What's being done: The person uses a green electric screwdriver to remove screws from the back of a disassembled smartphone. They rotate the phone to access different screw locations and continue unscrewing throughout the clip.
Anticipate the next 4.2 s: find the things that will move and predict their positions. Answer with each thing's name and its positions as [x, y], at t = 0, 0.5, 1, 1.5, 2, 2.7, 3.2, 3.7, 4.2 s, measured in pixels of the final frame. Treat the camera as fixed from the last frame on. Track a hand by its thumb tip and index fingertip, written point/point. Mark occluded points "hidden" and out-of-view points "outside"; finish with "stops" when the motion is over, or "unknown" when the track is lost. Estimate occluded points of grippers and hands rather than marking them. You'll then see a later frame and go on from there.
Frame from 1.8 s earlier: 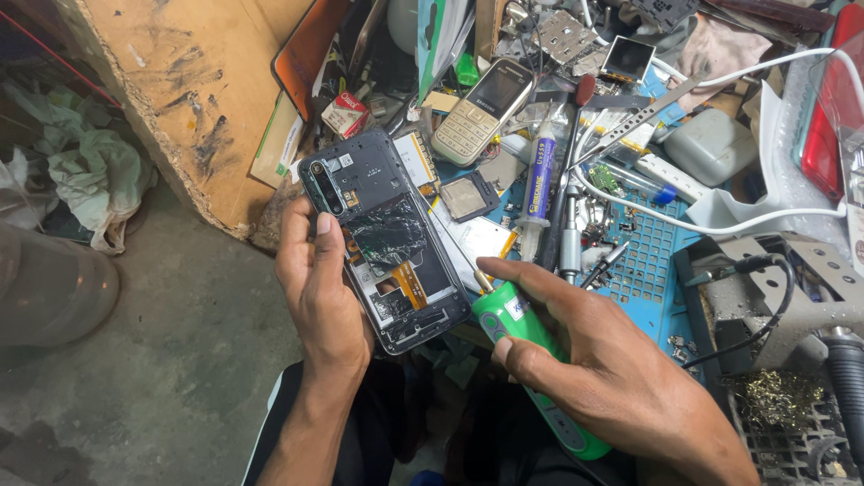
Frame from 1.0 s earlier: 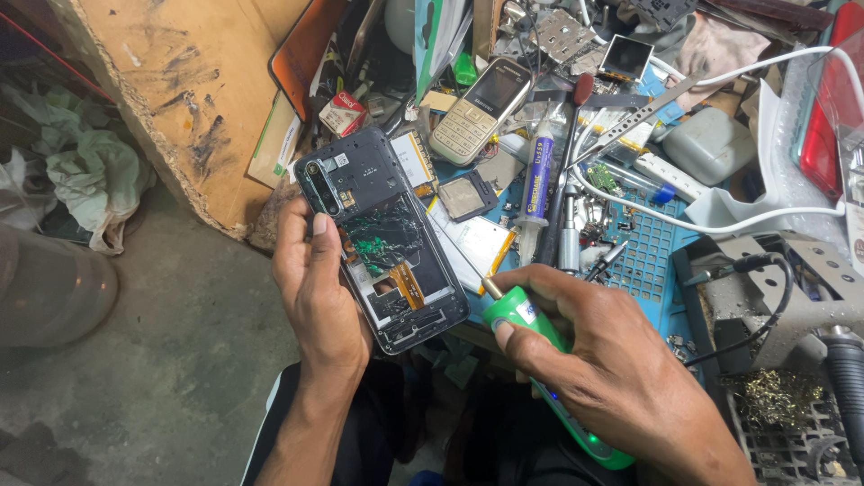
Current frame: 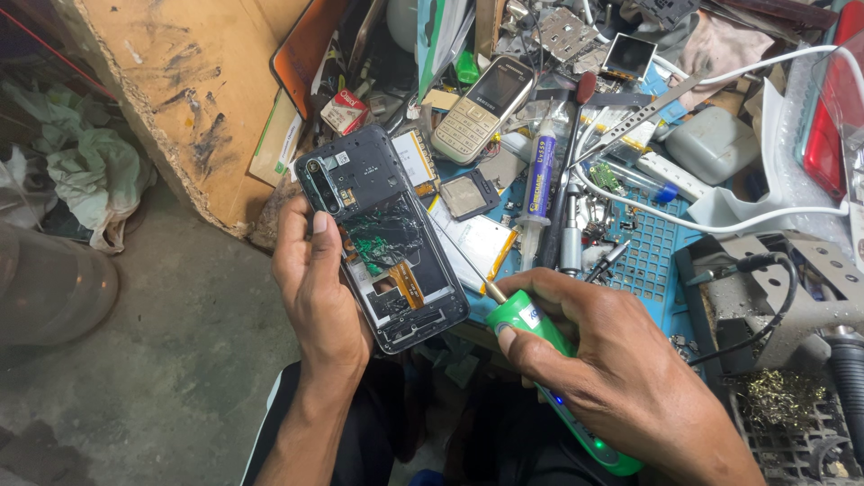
disassembled black smartphone: [382, 239] [381, 235] [379, 211] [429, 200] [404, 187] stops
green electric screwdriver: [555, 375] [547, 363] [532, 331] [565, 300] [488, 345] [424, 374] [433, 371] [415, 381] [419, 380]
left hand: [321, 212]/[346, 196] [323, 215]/[337, 196] [309, 234]/[322, 192] [303, 220]/[351, 173] [311, 219]/[340, 199] [305, 223]/[338, 207] stops
right hand: [509, 336]/[507, 303] [503, 322]/[501, 289] [508, 263]/[505, 239] [557, 234]/[569, 202] [465, 283]/[478, 245] [391, 317]/[422, 268] [400, 315]/[434, 274] [379, 326]/[420, 280] [382, 327]/[423, 278]

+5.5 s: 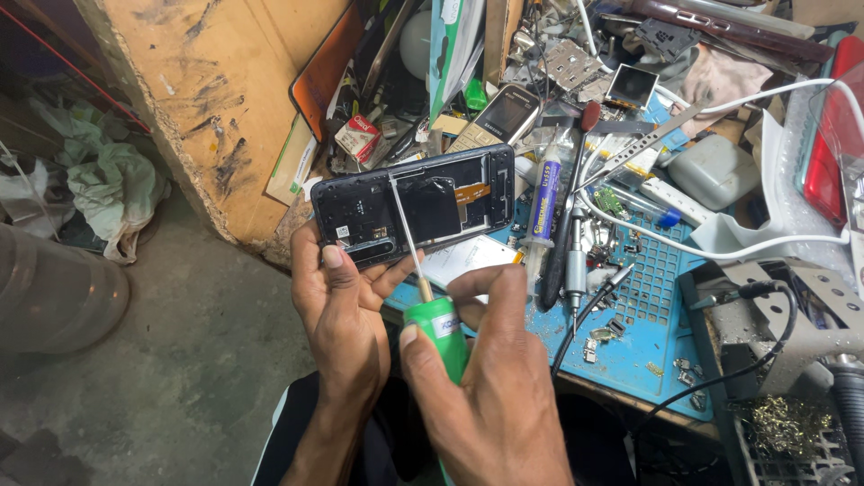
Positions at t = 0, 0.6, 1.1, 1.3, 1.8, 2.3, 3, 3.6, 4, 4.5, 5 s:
green electric screwdriver: [451, 385] [449, 384] [456, 384] [455, 384] [456, 387] [449, 388] [451, 388] [471, 383] stops
right hand: [414, 332]/[461, 289] [413, 331]/[459, 290] [422, 332]/[469, 297] [422, 333]/[473, 295] [423, 335]/[470, 300] [420, 337]/[467, 300] [419, 342]/[468, 299] [435, 330]/[489, 300] [430, 333]/[481, 297] [437, 333]/[486, 301] [434, 335]/[482, 305]

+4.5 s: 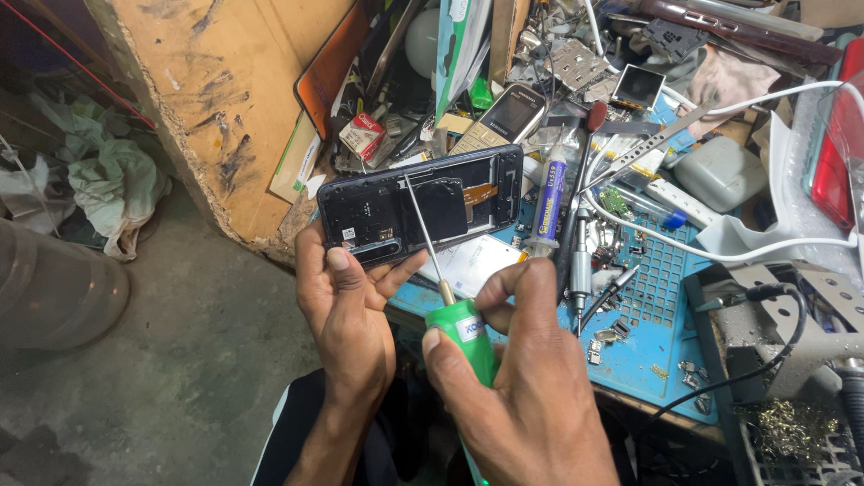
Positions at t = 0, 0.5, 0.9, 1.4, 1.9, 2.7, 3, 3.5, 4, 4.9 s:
green electric screwdriver: [473, 386] [468, 386] [465, 386] [453, 392] [433, 398] [502, 378] [529, 367] [537, 364] [551, 356] [556, 358]
right hand: [440, 332]/[489, 301] [436, 335]/[485, 304] [432, 339]/[481, 309] [420, 345]/[468, 310] [395, 357]/[441, 320] [473, 316]/[518, 299] [501, 295]/[544, 282] [503, 291]/[550, 282] [522, 284]/[568, 276] [525, 288]/[570, 277]

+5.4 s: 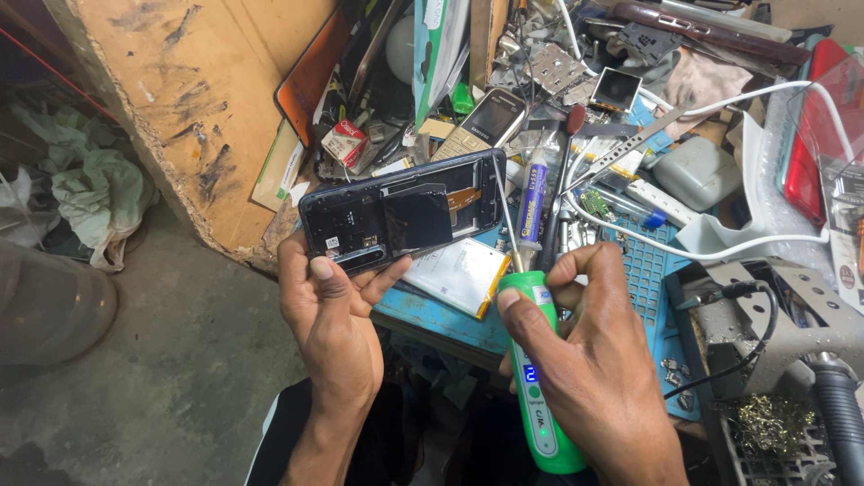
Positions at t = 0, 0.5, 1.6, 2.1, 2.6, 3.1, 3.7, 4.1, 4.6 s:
green electric screwdriver: [540, 364] [515, 379] [422, 411] [423, 412] [420, 415] [431, 418] [428, 419] [431, 407] [436, 407]
right hand: [509, 299]/[553, 286] [481, 310]/[526, 296] [378, 378]/[424, 337] [376, 376]/[423, 338] [369, 384]/[416, 337] [380, 389]/[426, 344] [376, 390]/[421, 343] [379, 368]/[428, 333] [386, 375]/[433, 338]

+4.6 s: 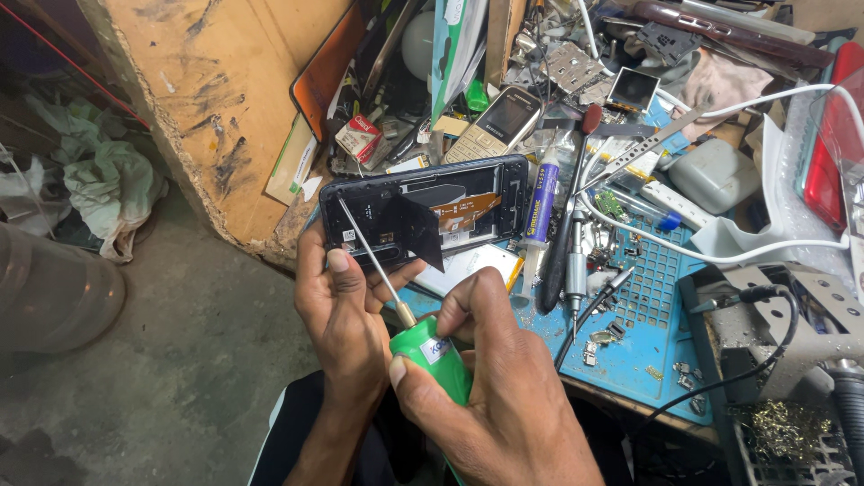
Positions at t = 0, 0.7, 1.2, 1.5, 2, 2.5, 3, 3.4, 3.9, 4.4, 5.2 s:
disassembled black smartphone: [424, 213] [427, 215] [422, 212] [399, 194] [435, 216] [447, 220] stops
green electric screwdriver: [451, 398] [444, 400] [489, 358] [486, 359] [484, 360] [472, 364] [479, 368] [475, 391] [545, 373] [612, 336] [522, 371]
left hand: [334, 248]/[356, 213] [336, 249]/[358, 212] [326, 245]/[353, 212] [307, 240]/[324, 194] [360, 233]/[310, 175] [388, 243]/[370, 212] [347, 219]/[366, 207] [345, 226]/[317, 202] [343, 227]/[346, 218] [538, 381]/[562, 357] [390, 231]/[350, 180]
right hand: [402, 366]/[449, 331] [396, 365]/[440, 332] [454, 297]/[502, 262] [445, 291]/[466, 242] [452, 294]/[469, 253] [441, 300]/[456, 262] [437, 325]/[448, 277] [421, 369]/[425, 312] [502, 314]/[510, 271] [625, 262]/[644, 221] [491, 290]/[502, 246]

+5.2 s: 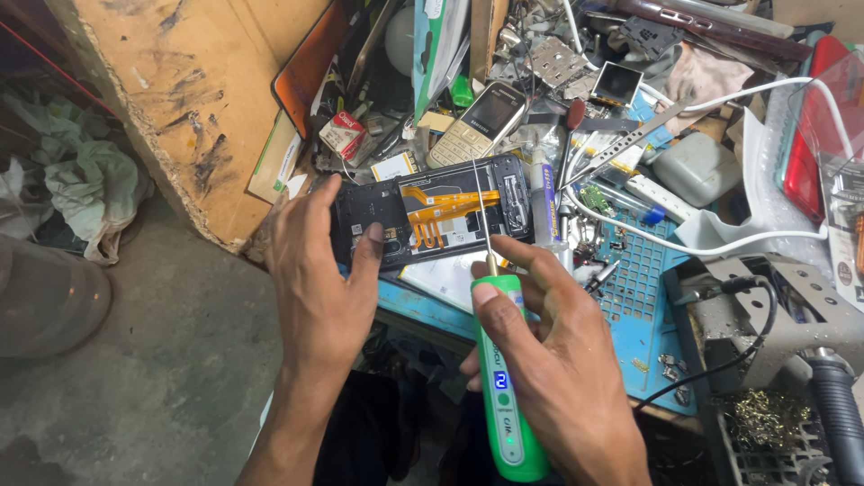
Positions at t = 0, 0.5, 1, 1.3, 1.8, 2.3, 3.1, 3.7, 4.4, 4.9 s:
disassembled black smartphone: [431, 213] [432, 215] [428, 188] [448, 219] [410, 247] [404, 230] [394, 253] [407, 256] [388, 266] [390, 263]
green electric screwdriver: [509, 370] [499, 368] [558, 345] [565, 356] [551, 377] [533, 367] [519, 392] [515, 395] [517, 369] [491, 380]
left hand: [376, 230]/[334, 178] [372, 224]/[356, 185] [331, 228]/[309, 181] [353, 239]/[320, 190] [302, 219]/[261, 154] [318, 209]/[331, 159] [339, 220]/[325, 146] [387, 230]/[363, 168] [364, 228]/[347, 171] [346, 222]/[339, 165]
right hand: [477, 289]/[489, 244] [468, 291]/[483, 246] [546, 261]/[565, 236] [645, 236]/[556, 236] [524, 324]/[522, 278] [495, 314]/[509, 241] [458, 327]/[473, 312] [456, 323]/[469, 308] [500, 286]/[491, 232] [460, 319]/[452, 255]

